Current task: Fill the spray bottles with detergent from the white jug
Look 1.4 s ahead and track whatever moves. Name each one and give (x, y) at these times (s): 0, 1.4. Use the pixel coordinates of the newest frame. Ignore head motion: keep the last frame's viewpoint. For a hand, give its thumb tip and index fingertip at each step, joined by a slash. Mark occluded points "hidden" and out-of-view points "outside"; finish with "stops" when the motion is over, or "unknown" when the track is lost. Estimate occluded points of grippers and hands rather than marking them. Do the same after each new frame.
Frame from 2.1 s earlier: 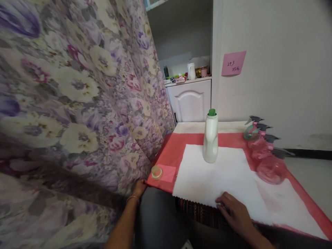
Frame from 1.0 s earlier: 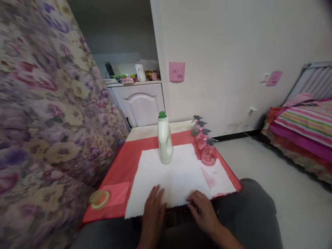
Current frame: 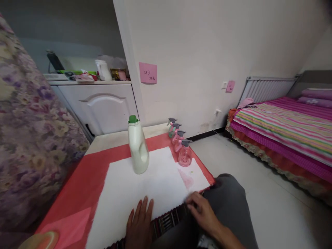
right hand: (192, 204)/(188, 205) (202, 165)/(206, 178)

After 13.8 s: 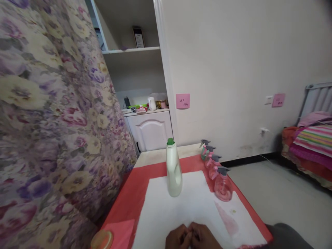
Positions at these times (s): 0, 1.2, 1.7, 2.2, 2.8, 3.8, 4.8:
left hand: (190, 233)/(190, 241) (190, 228)/(188, 242) (190, 229)/(188, 243) (191, 230)/(189, 239) (196, 220)/(180, 193) (195, 221)/(181, 193) (172, 193)/(166, 185)
right hand: (185, 236)/(189, 241) (188, 236)/(189, 240) (189, 236)/(190, 241) (188, 236)/(188, 238) (213, 215)/(224, 185) (221, 216)/(229, 187) unknown

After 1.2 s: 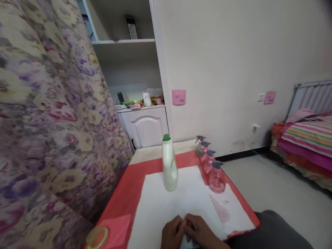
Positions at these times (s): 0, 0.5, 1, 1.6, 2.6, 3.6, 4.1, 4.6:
white detergent jug with green spout: (170, 165) (170, 165) (170, 165) (170, 165) (170, 165) (170, 165) (170, 162) (158, 166)
left hand: (185, 220)/(183, 233) (186, 221)/(184, 234) (186, 221)/(185, 230) (191, 212)/(175, 188) (190, 213)/(177, 188) (168, 188)/(162, 180) (174, 169)/(172, 168) (164, 177)/(161, 173)
right hand: (183, 228)/(184, 232) (184, 228)/(185, 232) (183, 228)/(183, 230) (207, 207)/(218, 178) (215, 207)/(223, 180) unknown

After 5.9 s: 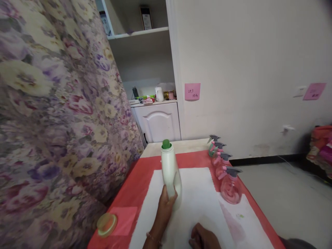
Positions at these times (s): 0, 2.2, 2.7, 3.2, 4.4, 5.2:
white detergent jug with green spout: (171, 175) (171, 174) (174, 168) stops
round pink spray bottle with grey trigger head: (231, 189) hidden (233, 186) (232, 185) (200, 216) (200, 214)
left hand: (176, 192)/(175, 189) (177, 193)/(171, 190) (179, 186)/(175, 184) (176, 191)/(169, 183) (180, 216)/(182, 213) (199, 212)/(196, 200)

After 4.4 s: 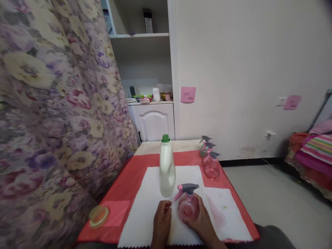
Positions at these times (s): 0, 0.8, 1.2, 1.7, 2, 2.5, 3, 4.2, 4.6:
round pink spray bottle with grey trigger head: (188, 206) (188, 204) (189, 205) (187, 204) (188, 204) (189, 205) (190, 205) (194, 216) (193, 221)
left hand: (170, 208)/(172, 206) (187, 203)/(185, 193) (188, 196)/(188, 192) (180, 205)/(176, 194) (180, 198)/(175, 186) (187, 191)/(187, 186) (189, 195)/(185, 187) (186, 197)/(188, 194) (192, 202)/(194, 200)
right hand: (188, 218)/(191, 195) (187, 215)/(191, 195) (189, 211)/(191, 195) (186, 217)/(190, 194) (186, 219)/(191, 194) (186, 219)/(191, 194) (184, 215)/(190, 194) (197, 241)/(189, 201) (197, 246)/(189, 205)

